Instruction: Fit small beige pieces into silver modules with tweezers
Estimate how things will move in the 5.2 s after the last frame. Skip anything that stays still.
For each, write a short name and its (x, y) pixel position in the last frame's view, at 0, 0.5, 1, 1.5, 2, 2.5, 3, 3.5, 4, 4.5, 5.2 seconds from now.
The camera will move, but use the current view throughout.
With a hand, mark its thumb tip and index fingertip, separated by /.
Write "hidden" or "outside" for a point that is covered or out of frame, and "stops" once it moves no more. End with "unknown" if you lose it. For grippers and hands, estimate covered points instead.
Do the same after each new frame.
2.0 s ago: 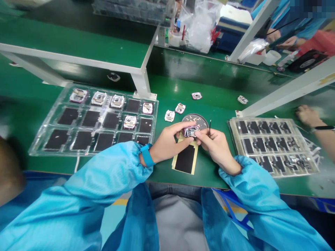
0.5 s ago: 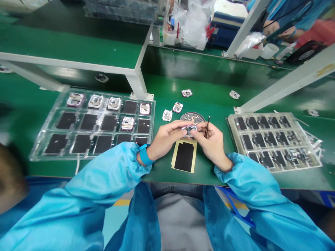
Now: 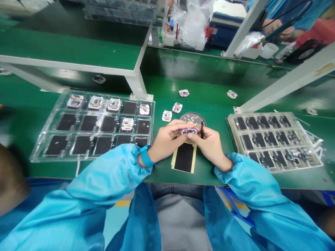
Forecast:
black tweezers: (202, 130) (201, 124) (202, 133) (198, 133) (200, 134) (202, 125) (226, 121) (199, 133) (203, 129) (204, 136) (205, 137)
silver module with purple rim: (188, 131) (189, 129) (185, 131) (186, 132) (188, 132) (184, 116) (167, 101) (150, 86) stops
silver module with purple rim: (184, 93) (184, 93) (184, 93) (184, 93) (184, 93) (184, 93) (172, 90) (189, 121) (177, 138) (175, 142) (176, 142)
left hand: (190, 135)/(195, 126) (189, 133)/(192, 127) (186, 134)/(192, 129) (185, 135)/(190, 130) (186, 134)/(190, 130) (180, 115)/(181, 111) (173, 95)/(167, 89) (187, 128)/(186, 114) (179, 137)/(183, 134) (177, 140)/(185, 138) (176, 141)/(185, 138)
right hand: (188, 134)/(189, 132) (187, 130)/(189, 131) (192, 134)/(192, 132) (192, 135)/(189, 131) (195, 133)/(190, 130) (197, 128)/(195, 125) (220, 118)/(211, 127) (189, 138)/(190, 137) (191, 135)/(192, 135) (189, 140)/(189, 138) (190, 142)/(190, 140)

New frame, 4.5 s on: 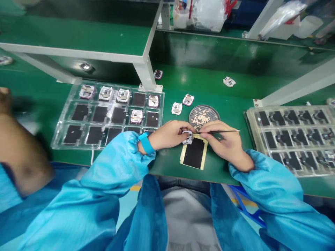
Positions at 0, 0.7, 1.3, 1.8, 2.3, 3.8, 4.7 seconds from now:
black tweezers: (219, 132) (220, 132) (220, 134) (248, 130) hidden (218, 121) (217, 127)
silver module with purple rim: (187, 137) (188, 137) (189, 132) (198, 126) (204, 133) (202, 138) (199, 121)
left hand: (187, 134)/(195, 133) (186, 135)/(195, 133) (191, 131)/(198, 127) (195, 127)/(197, 116) (201, 130)/(197, 128) (203, 129)/(195, 133) (188, 120)/(196, 115)
right hand: (201, 135)/(201, 134) (202, 137)/(203, 135) (208, 138)/(210, 137) (243, 131)/(239, 132) unknown

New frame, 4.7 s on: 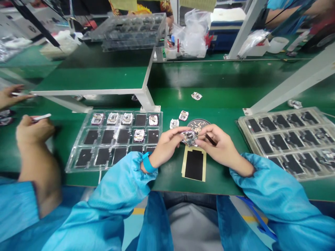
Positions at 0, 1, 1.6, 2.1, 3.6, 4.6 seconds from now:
black tweezers: (209, 139) (210, 146) (212, 135) (212, 134) (207, 135) (203, 139)
silver module with purple rim: (189, 137) (188, 129) (191, 133) (191, 135) (190, 136) (188, 135)
left hand: (184, 134)/(191, 129) (185, 130)/(185, 120) (187, 133)/(192, 127) (193, 141)/(193, 129) (193, 140)/(194, 130) (189, 140)/(194, 133)
right hand: (197, 143)/(200, 135) (197, 148)/(202, 146) (197, 137)/(209, 138) (197, 137)/(209, 138) (192, 138)/(192, 133) (195, 141)/(193, 137)

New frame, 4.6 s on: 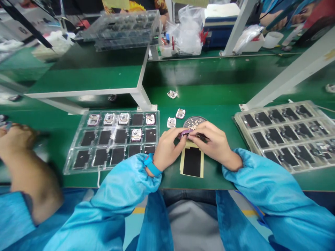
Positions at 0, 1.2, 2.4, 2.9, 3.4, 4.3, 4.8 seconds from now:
black tweezers: (199, 136) (211, 122) (208, 125) (208, 127) (204, 136) (211, 137) (209, 137)
silver module with purple rim: (186, 132) (201, 119) (185, 97) stops
silver module: (172, 94) (172, 94) hidden (171, 95) (179, 132) (182, 142) (182, 142)
left hand: (186, 137)/(191, 131) (196, 122)/(198, 120) (172, 93)/(165, 87) (175, 103)/(170, 92) (189, 139)/(188, 129) (187, 141)/(190, 137) (187, 139)/(190, 136)
right hand: (192, 139)/(189, 134) (203, 124)/(203, 120) (203, 126)/(199, 126) (204, 126)/(204, 128) (196, 141)/(198, 139) stops

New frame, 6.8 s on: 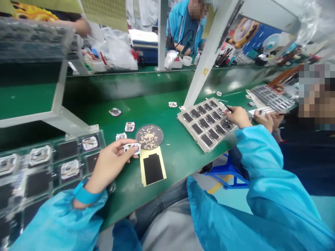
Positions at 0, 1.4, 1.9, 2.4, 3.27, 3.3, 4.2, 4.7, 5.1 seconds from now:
black tweezers: (227, 107) (150, 135) (150, 134) (150, 134) (151, 135) (151, 135) (149, 136) (150, 141) (149, 145)
silver module: (132, 148) (131, 145) (135, 145) stops
left hand: (141, 146)/(137, 142) (128, 144)/(133, 136) (138, 151)/(137, 136) (138, 149)/(137, 136) (141, 150)/(138, 138) (141, 150)/(138, 138) (139, 147)/(136, 147) stops
right hand: (225, 113)/(227, 114) (139, 148)/(143, 146) (140, 145)/(146, 149) (140, 144)/(147, 146) (138, 148)/(141, 139) (138, 147)/(141, 139) (136, 147)/(143, 145) (142, 147)/(140, 143) (143, 148)/(139, 146)

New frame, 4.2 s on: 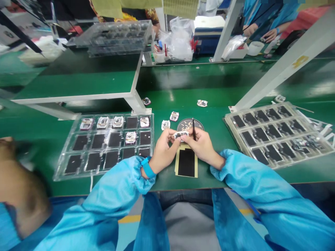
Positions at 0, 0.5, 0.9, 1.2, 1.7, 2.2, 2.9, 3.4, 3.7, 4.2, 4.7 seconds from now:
black tweezers: (194, 129) (194, 135) (191, 138) (194, 128) (212, 117) (197, 135) (200, 132) (209, 132) (210, 134) (207, 137) (206, 136)
silver module: (181, 135) (180, 135) (179, 135) (176, 131) (157, 97) stops
silver module: (202, 103) (202, 103) (202, 103) (202, 103) (197, 103) (181, 110) (171, 132) (173, 138) stops
left hand: (182, 137)/(179, 136) (180, 138)/(180, 135) (179, 139)/(179, 137) (176, 131)/(176, 128) (194, 102)/(184, 97) (185, 114)/(176, 109) (182, 138)/(179, 126) (184, 137)/(183, 134) stops
right hand: (181, 136)/(185, 137) (185, 138)/(184, 134) (185, 139)/(181, 136) (190, 132)/(188, 131) (206, 120)/(201, 129) (188, 143)/(188, 143) (189, 140)/(190, 138) (195, 135)/(196, 133) (195, 137)/(195, 135) (192, 139)/(190, 137) (191, 140)/(189, 136)

